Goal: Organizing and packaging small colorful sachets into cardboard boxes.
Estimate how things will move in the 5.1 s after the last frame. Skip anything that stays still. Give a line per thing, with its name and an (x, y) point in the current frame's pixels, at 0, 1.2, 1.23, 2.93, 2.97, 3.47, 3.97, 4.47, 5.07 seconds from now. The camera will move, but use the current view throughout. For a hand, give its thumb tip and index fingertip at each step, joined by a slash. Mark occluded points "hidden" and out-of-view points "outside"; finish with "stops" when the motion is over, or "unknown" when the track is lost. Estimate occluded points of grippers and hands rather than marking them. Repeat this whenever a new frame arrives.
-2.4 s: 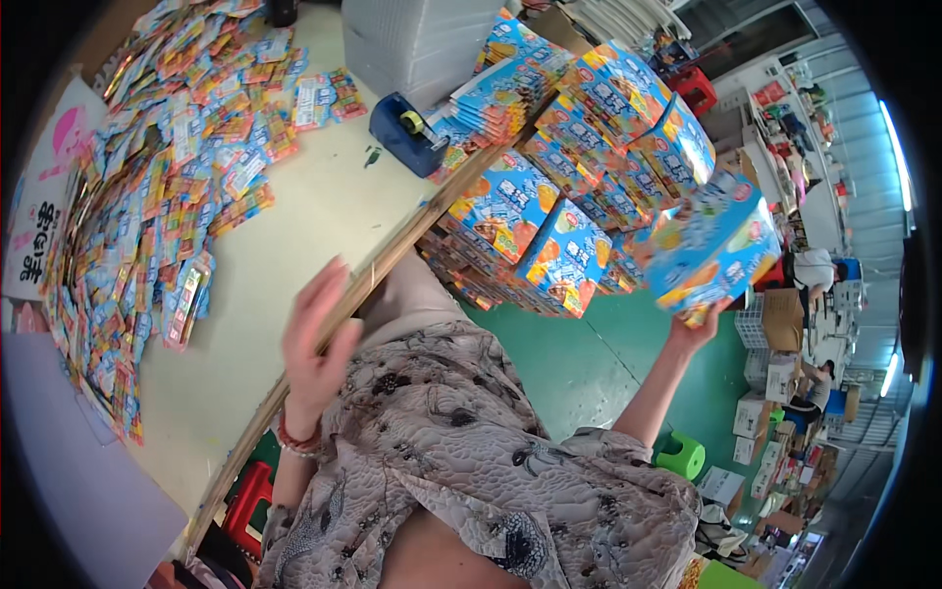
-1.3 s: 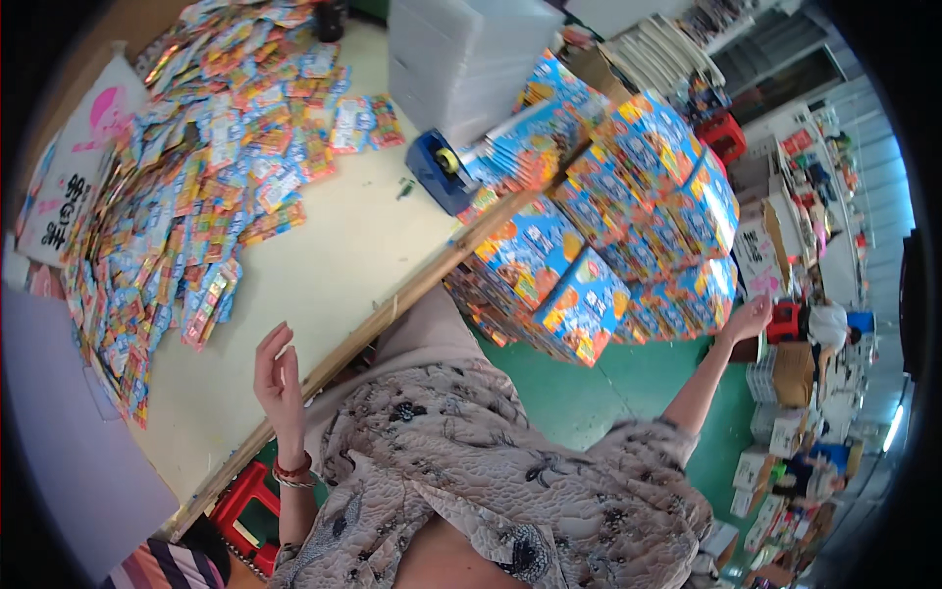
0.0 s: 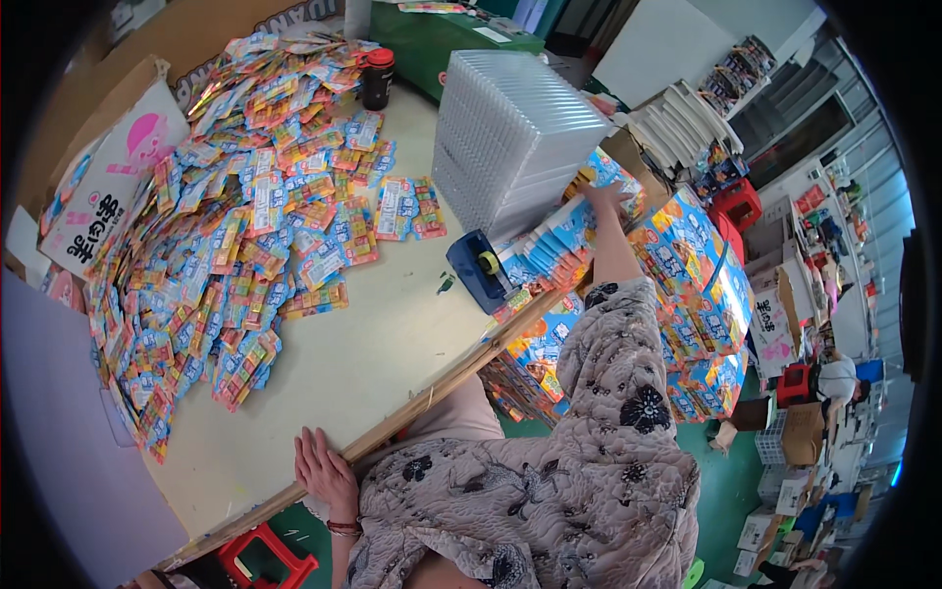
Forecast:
folding carton with white interior: (606, 184) (309, 294) (292, 317) (338, 291) (340, 287) (321, 290) (319, 284) hidden hidden
left hand: (329, 454)/(317, 431) (331, 354)/(313, 321) (324, 355)/(307, 325) (335, 382)/(329, 389) (337, 385)/(330, 392) (375, 385)/(349, 370) (372, 388)/(355, 336) unknown
right hand: (574, 186)/(622, 181) (357, 391)/(338, 338) (349, 393)/(329, 343) (345, 326)/(335, 321) (344, 327)/(333, 320) (368, 317)/(348, 305) (582, 125)/(579, 120) (575, 128)/(573, 125) (572, 116)/(580, 116)

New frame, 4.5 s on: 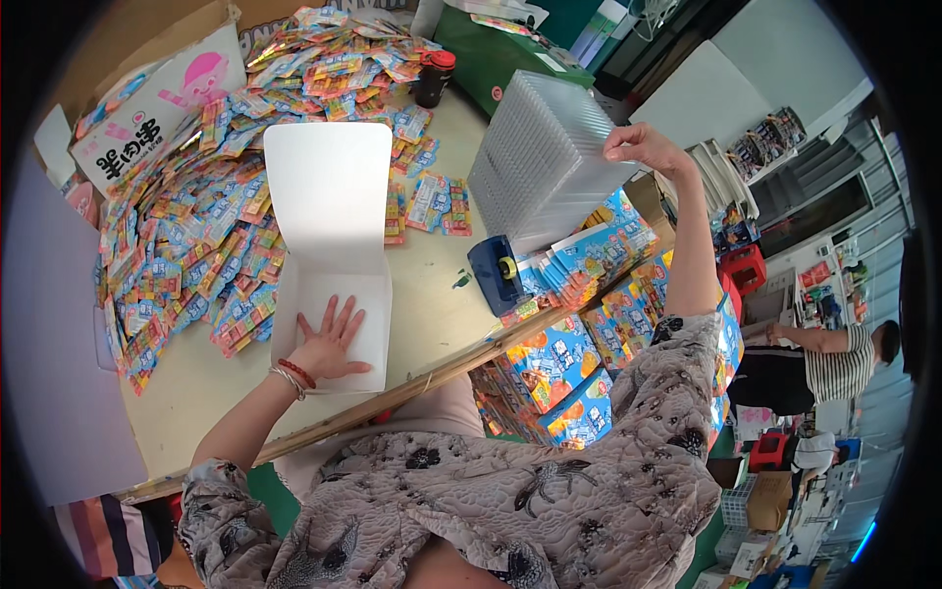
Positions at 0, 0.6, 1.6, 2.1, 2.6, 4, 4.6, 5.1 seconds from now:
folding carton with white interior: hidden hidden (334, 259) (334, 263) (334, 264) (138, 368) stops
clear plastic tray: (577, 124) (572, 119) (428, 253) (342, 322) (347, 329) (170, 411) stops
right hand: (607, 159)/(606, 157) (606, 148)/(613, 150) (493, 98)/(482, 109) (350, 257)/(344, 251) (338, 275)/(333, 270) (317, 294)/(331, 297) (347, 293)/(365, 257) (293, 315)/(313, 286)

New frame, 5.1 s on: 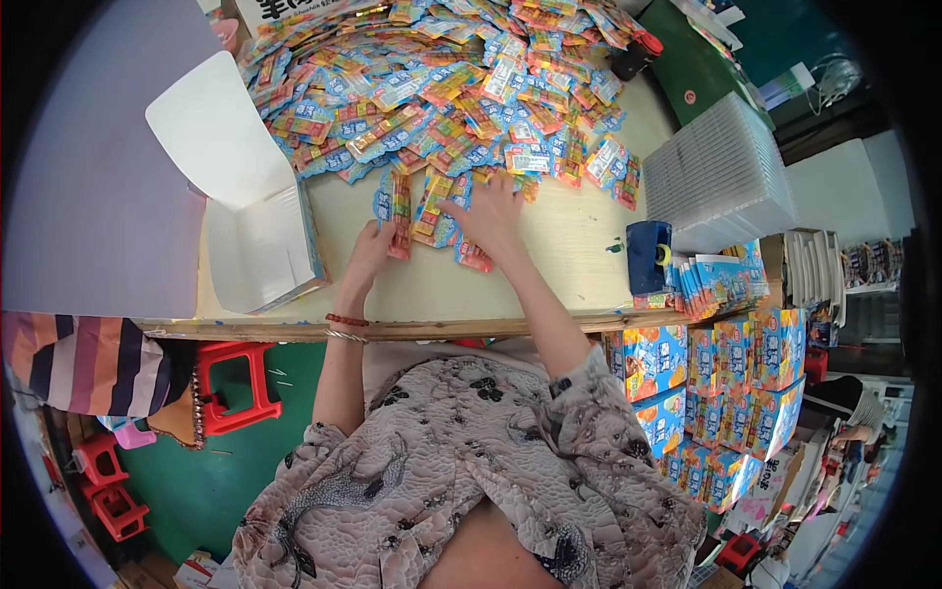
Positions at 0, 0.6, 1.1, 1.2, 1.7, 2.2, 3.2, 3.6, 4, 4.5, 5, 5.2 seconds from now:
stack of colorful sachets: (393, 211) (457, 277) (461, 276) (465, 269) (446, 253) (438, 273) (435, 287) (426, 284) (443, 288) stops
left hand: (392, 221)/(397, 231) (431, 272)/(426, 269) (424, 283)/(442, 253) (428, 278)/(446, 256) (435, 275)/(435, 260) (422, 301)/(415, 254) (410, 303)/(408, 278) (414, 311)/(377, 258) (431, 312)/(416, 261) (426, 303)/(410, 262) stops
right hand: (443, 207)/(471, 189) (460, 190)/(462, 176) (499, 234)/(522, 206) (503, 249)/(529, 216) (475, 257)/(471, 252) (546, 225)/(533, 188) (458, 206)/(425, 212) (450, 267)/(440, 253) (457, 200)/(458, 165) (478, 215)/(477, 176) (480, 159)/(513, 134) (481, 185)/(491, 172)

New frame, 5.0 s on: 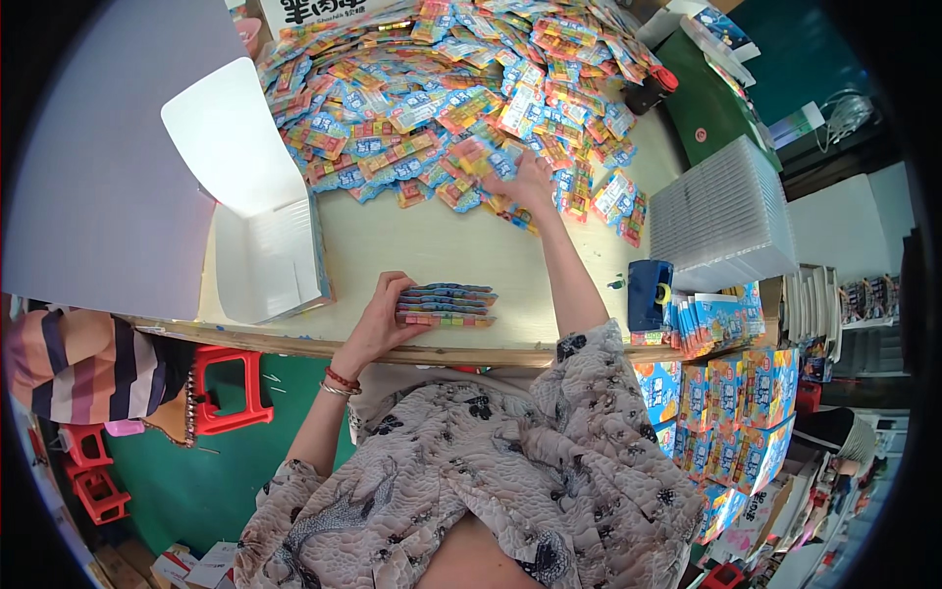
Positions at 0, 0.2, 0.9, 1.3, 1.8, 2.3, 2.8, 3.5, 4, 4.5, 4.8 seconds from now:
left hand: (430, 330)/(417, 287) (431, 326)/(416, 285) (428, 329)/(416, 279) (432, 334)/(417, 272) (430, 334)/(420, 278) (432, 334)/(420, 271) (429, 331)/(414, 257) (429, 330)/(429, 261) (429, 332)/(428, 267) (427, 333)/(429, 270) (433, 334)/(415, 251)
right hand: (488, 186)/(522, 161) (487, 213)/(498, 200) (492, 239)/(475, 230) (468, 199)/(471, 173) (539, 213)/(536, 205) (528, 241)/(528, 225) (476, 197)/(477, 176) (569, 190)/(591, 173) (558, 202)/(550, 161) (554, 231)/(561, 209) (480, 264)/(474, 262)

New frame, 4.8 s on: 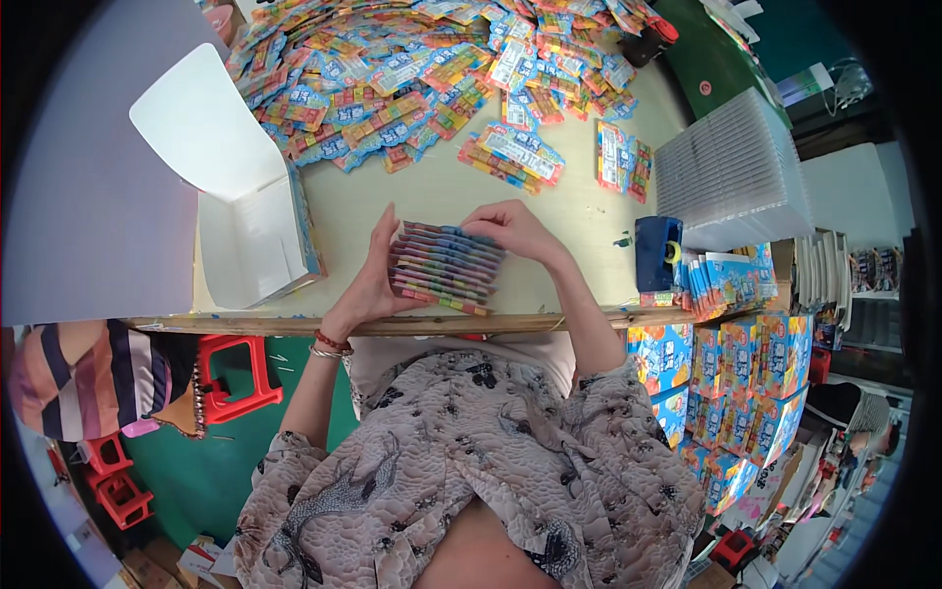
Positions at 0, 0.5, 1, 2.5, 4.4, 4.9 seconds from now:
stack of colorful sachets: (446, 268) (450, 271) (445, 262) (454, 270) (288, 235) (294, 263)
left hand: (430, 303)/(405, 217) (437, 308)/(388, 209) (434, 300)/(388, 210) (434, 303)/(420, 234) (265, 272)/(256, 220) (274, 306)/(275, 233)
right hand: (476, 226)/(470, 224) (542, 263)/(506, 224) (525, 247)/(501, 207) (504, 251)/(500, 223) (314, 243)/(306, 243) (313, 266)/(306, 263)

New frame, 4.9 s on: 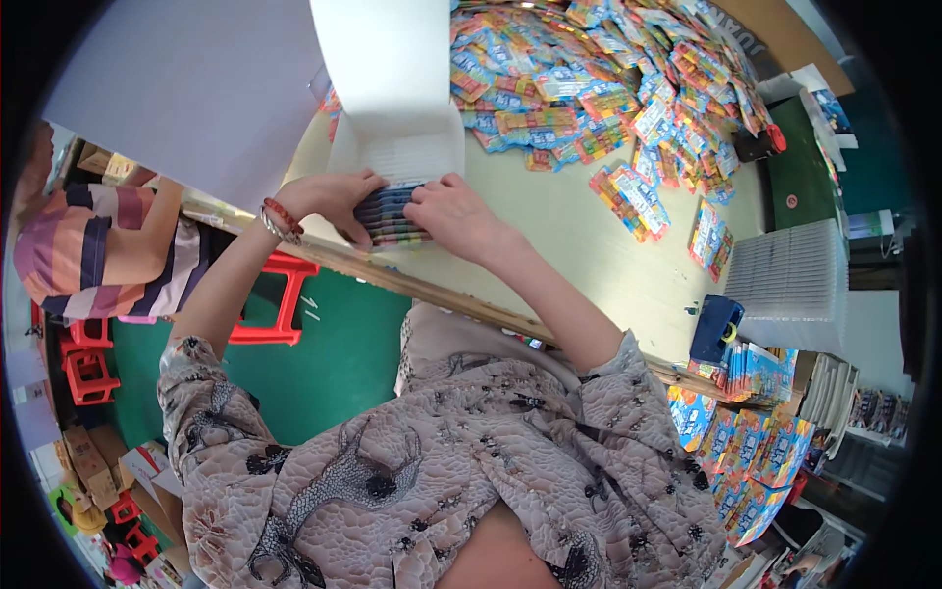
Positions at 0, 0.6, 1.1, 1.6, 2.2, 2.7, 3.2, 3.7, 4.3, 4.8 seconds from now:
small bunch of colorful sachets: hidden hidden hidden (558, 202) (540, 187) (533, 214) (558, 248) (563, 279) (563, 258) (579, 248)
left hand: (366, 248)/(389, 178) (468, 235)/(477, 180) (542, 156)/(520, 124) (555, 228)/(533, 173) (539, 207)/(519, 179) (539, 216)/(521, 212) (548, 248)/(524, 219) (530, 291)/(536, 264) (536, 276)/(540, 237) (557, 272)/(549, 240)
right hand: (425, 225)/(419, 219) (559, 140)/(574, 110) (568, 175)/(578, 145) (630, 198)/(623, 158) (628, 212)/(640, 184) (624, 198)/(625, 198) (578, 275)/(582, 244) (610, 249)/(622, 217) (681, 266)/(677, 236) (603, 267)/(611, 245)

